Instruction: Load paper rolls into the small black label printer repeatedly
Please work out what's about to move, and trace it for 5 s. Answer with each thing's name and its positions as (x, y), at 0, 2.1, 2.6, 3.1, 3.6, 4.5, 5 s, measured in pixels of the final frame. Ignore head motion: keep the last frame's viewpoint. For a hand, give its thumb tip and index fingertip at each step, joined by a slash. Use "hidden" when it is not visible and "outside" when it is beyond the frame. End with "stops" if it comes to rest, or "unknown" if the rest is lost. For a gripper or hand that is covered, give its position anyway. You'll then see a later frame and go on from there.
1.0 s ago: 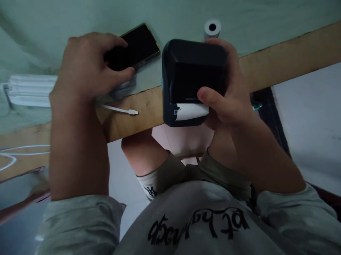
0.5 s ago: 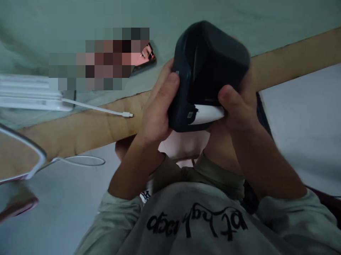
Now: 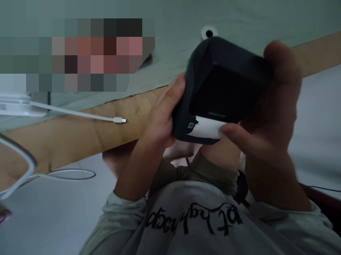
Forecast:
small black label printer: (218, 92) (201, 85) (182, 73) (184, 75) (194, 83) (200, 86) (203, 81)
thin white paper roll with wide black core: (207, 128) (292, 72) (254, 48) (249, 50) stops
thicker white paper roll with narrow core: (209, 34) hidden hidden hidden hidden (210, 92) (209, 110)
left hand: (184, 77)/(200, 83) (184, 63)/(195, 73) (151, 61)/(170, 63) unknown

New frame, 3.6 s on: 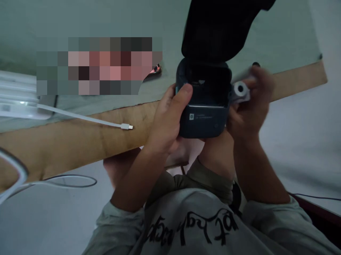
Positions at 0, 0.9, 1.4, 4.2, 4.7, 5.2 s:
small black label printer: (204, 98) (210, 101) (214, 97) (194, 87) (196, 89) (205, 102)
thin white paper roll with wide black core: (246, 73) (246, 73) (246, 73) (246, 73) (250, 71) (231, 85)
thicker white paper roll with narrow core: hidden (215, 106) (216, 122) hidden hidden hidden
left hand: (189, 83)/(195, 87) (213, 112)/(201, 84) (207, 109)/(196, 76) (160, 73)/(189, 71) (169, 72)/(189, 77) (198, 81)/(203, 92)

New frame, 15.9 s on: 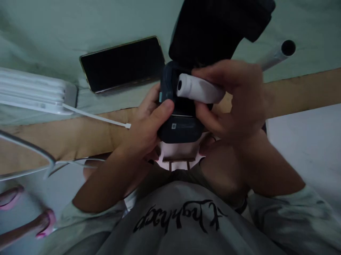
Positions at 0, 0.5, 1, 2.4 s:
small black label printer: hidden hidden (187, 101) (195, 106)
thicker white paper roll with narrow core: (200, 89) (188, 108) (189, 125) (190, 131)
right hand: (201, 101)/(197, 79) (188, 142)/(192, 119) (247, 95)/(241, 50) (196, 123)/(204, 73)

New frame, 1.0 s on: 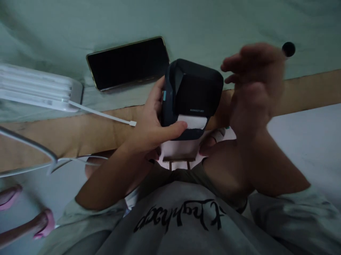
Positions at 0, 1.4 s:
small black label printer: (190, 98) (198, 103)
left hand: (185, 121)/(175, 77) (142, 86)/(131, 47)
right hand: (249, 92)/(243, 49) (199, 120)/(207, 72)

